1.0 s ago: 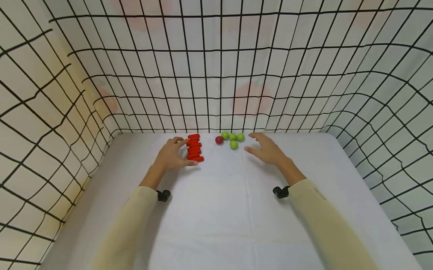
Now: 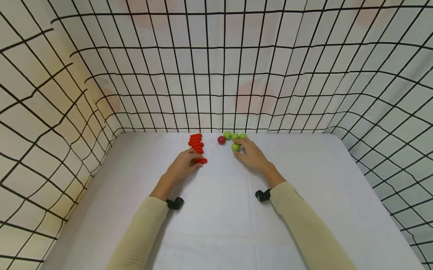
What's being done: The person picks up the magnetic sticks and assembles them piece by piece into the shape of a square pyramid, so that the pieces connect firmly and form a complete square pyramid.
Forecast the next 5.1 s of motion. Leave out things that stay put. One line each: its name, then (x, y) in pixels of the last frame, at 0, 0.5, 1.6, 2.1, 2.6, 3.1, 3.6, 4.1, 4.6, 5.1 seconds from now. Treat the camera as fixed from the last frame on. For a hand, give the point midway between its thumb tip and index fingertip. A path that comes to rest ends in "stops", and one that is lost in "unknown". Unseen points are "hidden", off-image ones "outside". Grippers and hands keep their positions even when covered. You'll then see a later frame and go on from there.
red magnetic stick: (201, 160) (205, 163) (229, 166) (230, 165) stops
green magnetic ball: (235, 148) (242, 155) (242, 167) (242, 166) stops
dark red magnetic ball: (221, 140) (221, 140) (221, 140) (221, 140) (221, 140) (221, 140) (221, 140) (222, 141) (221, 148) (220, 157)
left hand: (206, 162) (211, 164) (232, 167) (234, 166) (234, 166) (227, 151) (225, 140) (229, 143) (227, 148) (224, 157)
right hand: (237, 148) (242, 155) (243, 166) stops

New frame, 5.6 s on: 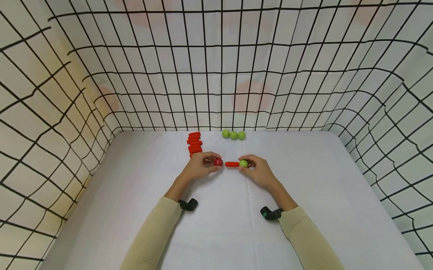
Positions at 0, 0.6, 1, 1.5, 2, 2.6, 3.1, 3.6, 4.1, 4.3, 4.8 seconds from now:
red magnetic stick: (232, 164) (232, 164) (232, 164) (234, 165) (243, 168) (245, 174) stops
green magnetic ball: (244, 164) (244, 164) (244, 164) (246, 165) (255, 170) (253, 185) (252, 185) (250, 185) stops
dark red magnetic ball: (219, 162) (221, 164) (221, 164) (224, 164) (234, 163) (238, 166) (242, 165) (244, 163) stops
red magnetic stick: (195, 156) (195, 156) (195, 156) (195, 156) (195, 156) (196, 155) (197, 157) (207, 158) (226, 160) (229, 161) (233, 163)
left hand: (223, 163) (225, 165) (226, 165) (227, 164) (208, 156) (198, 156) (199, 158) (209, 159) (227, 160) (230, 161) (234, 163)

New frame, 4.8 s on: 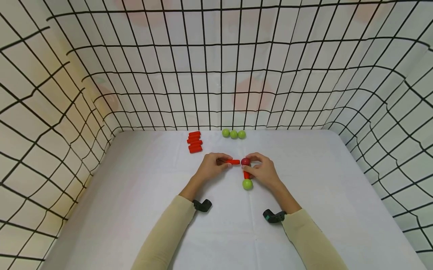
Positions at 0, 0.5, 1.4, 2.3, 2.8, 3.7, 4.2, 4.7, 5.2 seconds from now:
green magnetic ball: (226, 133) (226, 133) (226, 133) (226, 133) (223, 135) (218, 146) (219, 159) (222, 163) (223, 162)
left hand: (235, 162) (235, 162) (232, 155) (231, 134) (229, 137) (223, 147) (224, 160) (226, 163) (227, 162)

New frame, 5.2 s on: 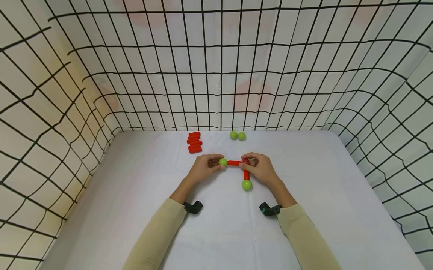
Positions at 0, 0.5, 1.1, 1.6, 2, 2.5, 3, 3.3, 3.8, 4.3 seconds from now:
red magnetic stick: (246, 174) (246, 176) (247, 179) (244, 184) (238, 185) (237, 185) (233, 181) stops
green magnetic ball: (247, 185) (247, 186) (243, 189) (233, 190) (226, 188) (225, 186) (221, 182) stops
dark red magnetic ball: (245, 162) (246, 163) (250, 172) (254, 179) (250, 183) (249, 182) (246, 180) stops
red magnetic stick: (234, 163) (233, 164) (239, 165) (245, 169) (246, 171) (245, 171) stops
green magnetic ball: (223, 163) (223, 163) (230, 161) (239, 161) stops
red magnetic stick: (196, 151) (196, 151) (196, 151) (196, 152) (194, 154) (199, 156) (213, 156) (221, 157) (229, 159) (231, 159)
left hand: (227, 163) (227, 163) (209, 152) (201, 153) (199, 154) (203, 155) (216, 156) (223, 158) (231, 160) (232, 160)

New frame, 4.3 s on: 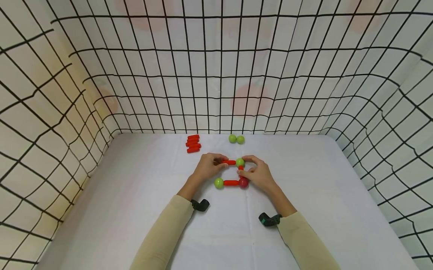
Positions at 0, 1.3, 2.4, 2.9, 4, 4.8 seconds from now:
green magnetic ball: (232, 139) (232, 139) (231, 141) (223, 146) (220, 164) (221, 163)
left hand: (231, 163) (230, 151) (236, 143) (228, 145) (224, 165) (223, 163)

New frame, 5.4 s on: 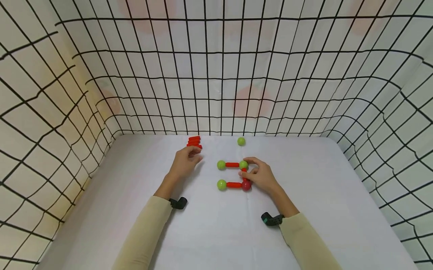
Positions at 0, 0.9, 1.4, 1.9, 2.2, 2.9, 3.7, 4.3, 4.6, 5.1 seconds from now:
red magnetic stick: (194, 153) (194, 156) (200, 162) (215, 171) (220, 173) stops
left hand: (205, 154) (199, 158) (205, 159) (218, 168) (223, 170) (224, 166) (223, 165) (208, 157) (201, 148) (201, 151)

